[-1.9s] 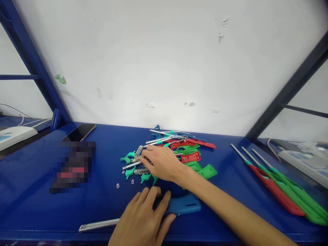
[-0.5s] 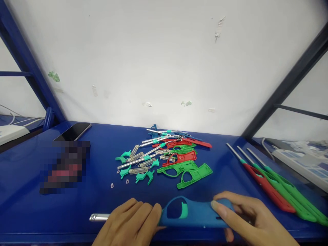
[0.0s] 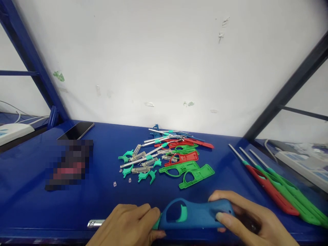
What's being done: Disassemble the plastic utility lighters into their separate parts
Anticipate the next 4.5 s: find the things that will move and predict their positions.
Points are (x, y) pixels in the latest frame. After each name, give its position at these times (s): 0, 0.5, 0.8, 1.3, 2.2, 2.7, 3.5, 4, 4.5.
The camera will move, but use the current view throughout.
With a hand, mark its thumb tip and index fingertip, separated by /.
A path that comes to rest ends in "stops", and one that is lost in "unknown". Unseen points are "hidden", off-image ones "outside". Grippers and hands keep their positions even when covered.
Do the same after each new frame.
blue utility lighter body: hidden (184, 208) (181, 208) (179, 211) (179, 213) (179, 212) (183, 211) (180, 216) (180, 215)
blue lighter cover half: hidden (194, 205) (191, 204) (189, 206) (189, 207) (189, 206) (223, 193) stops
small dark-handled screwdriver: hidden (239, 223) (227, 218) (224, 218) (219, 219) (216, 219) (252, 213) (219, 222) hidden
metal lighter nozzle tube with teal collar: hidden (105, 201) (108, 205) (102, 217) (113, 204) (112, 207) (117, 197) (110, 206) (114, 205)
teal plastic trigger: hidden (176, 204) (174, 204) (174, 210) (173, 207) (173, 210) (171, 209) (169, 212) (155, 187)
clear fuel tank: hidden hidden hidden hidden hidden hidden (194, 204) (191, 208) (188, 205)

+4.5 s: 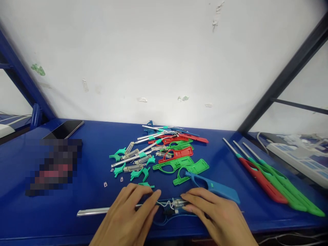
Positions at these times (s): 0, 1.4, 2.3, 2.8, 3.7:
blue utility lighter body: (171, 213) (162, 213) (162, 213) (162, 213) (162, 209)
small dark-handled screwdriver: hidden (192, 211) (207, 180) (212, 169) (227, 212)
metal lighter nozzle tube with teal collar: (95, 211) (114, 214) (114, 214) (114, 214) (75, 217)
clear fuel tank: (179, 203) (160, 197) (157, 169) (159, 158) (166, 160)
left hand: (149, 204)/(160, 190) (144, 196)/(154, 196) (128, 179)/(132, 181) (131, 187)/(138, 183) (135, 199)/(143, 206)
right hand: (189, 206)/(178, 199) (169, 197)/(163, 191) (162, 170)/(162, 170) (163, 166)/(160, 163) (168, 213)/(162, 198)

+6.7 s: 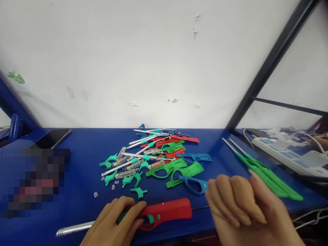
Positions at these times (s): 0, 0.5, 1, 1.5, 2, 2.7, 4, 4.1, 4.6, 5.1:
small dark-handled screwdriver: (204, 207) (201, 202) (195, 204) (190, 192) (195, 183) (194, 188) (194, 186) (194, 185) (194, 185) (198, 179)
teal plastic trigger: (139, 192) (139, 192) (139, 192) (139, 192) (139, 192) (139, 192) (138, 183) stops
right hand: (253, 173)/(259, 227) (251, 171)/(255, 222) (233, 167)/(239, 214) (200, 170)/(190, 195) (205, 169)/(191, 182) (194, 182)/(194, 181) (198, 183)/(193, 183) (196, 182)/(195, 181) (201, 185)/(194, 185) (204, 174)/(197, 168)

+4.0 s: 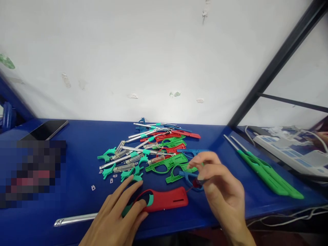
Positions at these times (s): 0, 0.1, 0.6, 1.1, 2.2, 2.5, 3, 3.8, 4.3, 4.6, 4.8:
small dark-handled screwdriver: (197, 183) (198, 182) (198, 182) (202, 176) (198, 174) (199, 177) (201, 177) (200, 179) (207, 192) (201, 191) (198, 191)
left hand: (143, 213)/(146, 201) (141, 211)/(145, 200) (143, 214)/(146, 205) (144, 213)/(147, 203) (143, 212)/(147, 202) (142, 211)/(146, 202) (142, 212)/(146, 203) (141, 213)/(146, 203) (140, 211)/(146, 201) (134, 210)/(146, 203) (130, 212)/(146, 203)
right hand: (202, 180)/(197, 181) (199, 179)/(199, 178) (205, 183)/(197, 182) (208, 171)/(201, 165) (206, 169)/(197, 161) (206, 175)/(199, 170) (195, 179)/(205, 183) (198, 179)/(205, 184) (185, 188)/(185, 192) (184, 189)/(183, 194) (183, 186)/(184, 195)

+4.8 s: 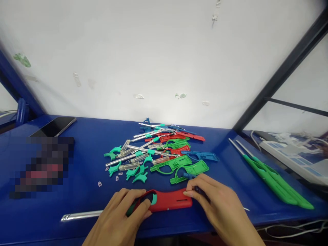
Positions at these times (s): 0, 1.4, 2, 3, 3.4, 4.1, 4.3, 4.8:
red utility lighter body: (165, 200) (164, 202) (164, 202) (180, 233) (170, 220) (164, 206) (164, 206) (166, 210)
red lighter cover half: (170, 200) (169, 201) (168, 201) (185, 234) (174, 218) (168, 204) (168, 204) (170, 207)
small dark-handled screwdriver: (203, 193) (241, 196) hidden (244, 193) (230, 193) (229, 200) (198, 222) (198, 225)
teal plastic trigger: (154, 200) (154, 200) (154, 200) (175, 227) (162, 220) (156, 204) (157, 204) (158, 209)
right hand: (187, 187)/(188, 197) (200, 195)/(188, 197) (129, 157)/(133, 161) (196, 240)/(191, 220) (175, 237)/(186, 222) (176, 209)/(169, 196) (180, 210)/(170, 196) (179, 212)/(172, 199)

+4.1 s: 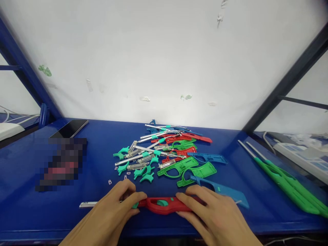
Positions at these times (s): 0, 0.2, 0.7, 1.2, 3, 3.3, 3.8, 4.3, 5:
red utility lighter body: (170, 206) (170, 206) (172, 209) (174, 211) (180, 212) (182, 216) (180, 215) (175, 214) (177, 209)
red lighter cover half: (174, 203) (174, 203) (176, 206) (179, 208) (245, 170) (215, 152) stops
small dark-handled screwdriver: (237, 202) (205, 223) (205, 226) (205, 226) hidden hidden (217, 236) (217, 240) (210, 223)
teal plastic trigger: (162, 203) (163, 203) (165, 208) (165, 210) (167, 208) (168, 211) (167, 210) (156, 202) (148, 170)
clear fuel tank: hidden hidden hidden hidden (194, 208) (195, 212) (188, 208) (187, 207) (186, 201)
left hand: (132, 199)/(150, 195) (130, 203)/(145, 192) (139, 208)/(155, 210) (133, 214)/(157, 206) (126, 208)/(160, 199) (130, 203)/(163, 198) (148, 197)/(164, 206) (137, 193)/(145, 187) (169, 199)/(177, 206)
right hand: (182, 208)/(176, 196) (186, 210)/(177, 196) (186, 212)/(178, 199) (182, 212)/(181, 200) (256, 185)/(251, 182) (235, 162)/(233, 159) (192, 224)/(182, 203) (193, 223)/(182, 200) (205, 205)/(187, 198)

